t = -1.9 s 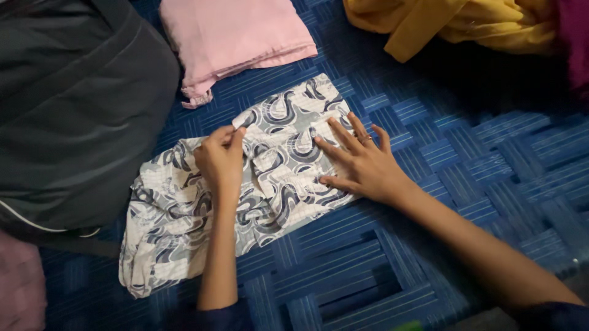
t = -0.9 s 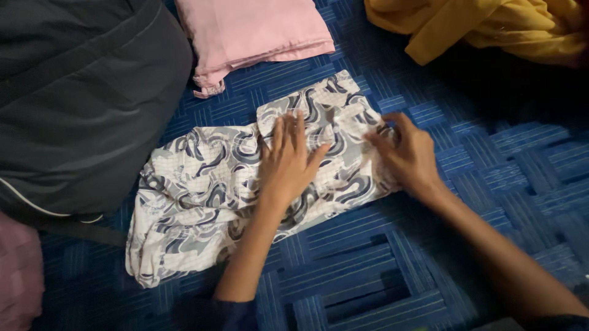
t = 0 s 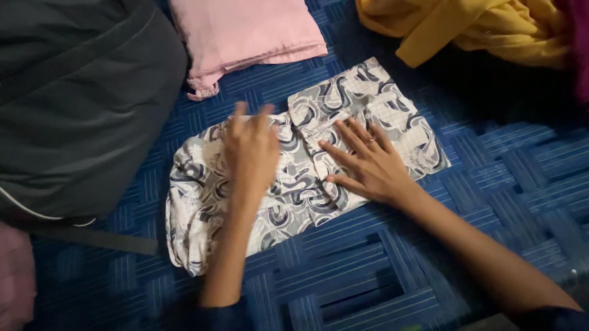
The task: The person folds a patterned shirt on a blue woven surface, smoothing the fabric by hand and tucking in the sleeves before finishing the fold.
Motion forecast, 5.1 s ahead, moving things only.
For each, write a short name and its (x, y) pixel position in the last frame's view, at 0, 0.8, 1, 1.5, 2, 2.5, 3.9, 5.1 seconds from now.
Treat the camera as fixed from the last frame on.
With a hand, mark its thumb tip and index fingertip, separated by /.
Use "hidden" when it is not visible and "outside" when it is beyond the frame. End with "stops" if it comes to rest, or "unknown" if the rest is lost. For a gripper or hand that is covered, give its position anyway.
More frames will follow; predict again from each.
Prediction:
white and grey patterned shirt: (304, 165) (307, 163) (308, 163) (308, 162) (314, 159) (363, 139) (369, 134) (368, 134)
left hand: (279, 128)/(268, 109) (213, 135)/(180, 141) (209, 165)/(170, 176) (203, 166)/(199, 161) (219, 111)/(228, 103) (297, 117)/(312, 89) (340, 160)/(338, 133) (303, 129)/(290, 123)
right hand: (329, 180)/(322, 140) (327, 191)/(324, 145) (327, 189)/(323, 145) (328, 199)/(323, 149) (328, 199)/(322, 151) (337, 206)/(324, 162) (458, 83)/(459, 80) (381, 86)/(390, 84)

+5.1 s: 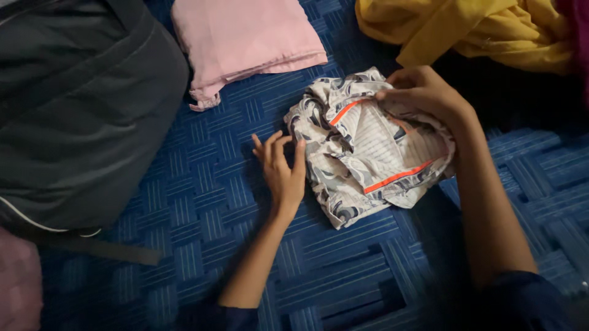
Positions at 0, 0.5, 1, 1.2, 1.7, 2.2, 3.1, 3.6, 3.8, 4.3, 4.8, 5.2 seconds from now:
white and grey patterned shirt: (368, 147) (371, 145) (325, 164) (306, 172) (307, 178) (308, 177) (311, 176) (307, 176) (307, 174) (304, 176) (297, 161) (297, 160)
left hand: (304, 143)/(291, 137) (327, 153)/(299, 147) (253, 151)/(254, 153) (231, 155)/(229, 168) (287, 152)/(285, 138) (297, 143)/(287, 139) (249, 127)/(244, 125) (249, 136)/(227, 127) (251, 140)/(230, 120) (251, 150)/(235, 134) (236, 156)/(214, 170) (251, 145)/(234, 138)
right hand: (381, 99)/(389, 97) (421, 68)/(415, 67) (394, 100)/(383, 100) (370, 133)/(355, 126) (339, 120)/(335, 123) (354, 125)/(360, 127) (369, 99)/(372, 113) (364, 147)/(366, 134) (356, 167)/(359, 152) (346, 152)/(338, 120) (351, 90)/(368, 98) (329, 128)/(348, 135)

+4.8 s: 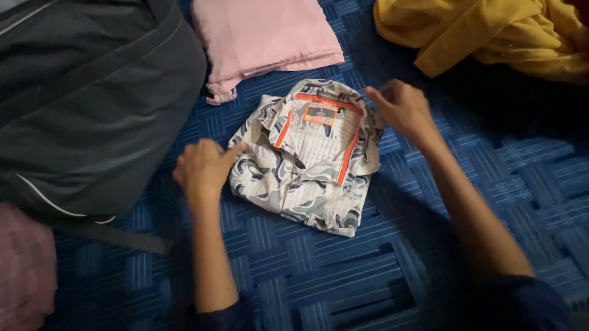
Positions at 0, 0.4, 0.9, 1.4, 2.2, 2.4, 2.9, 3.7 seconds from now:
white and grey patterned shirt: (308, 158) (308, 157) (310, 160) (310, 156) (319, 149) (316, 144) (311, 132) (308, 133)
left hand: (248, 150)/(226, 163) (263, 141)/(247, 133) (258, 148)/(243, 151) (257, 149)/(243, 160) (285, 151)/(263, 153) (282, 144)/(278, 131) (251, 131)/(259, 123) (258, 141)/(257, 123)
right hand: (366, 89)/(381, 98) (341, 126)/(360, 135) (366, 110)/(387, 141) (347, 133)/(365, 134) (340, 116)/(351, 126) (339, 116)/(353, 113) (347, 114)/(341, 91) (355, 127)/(352, 79)

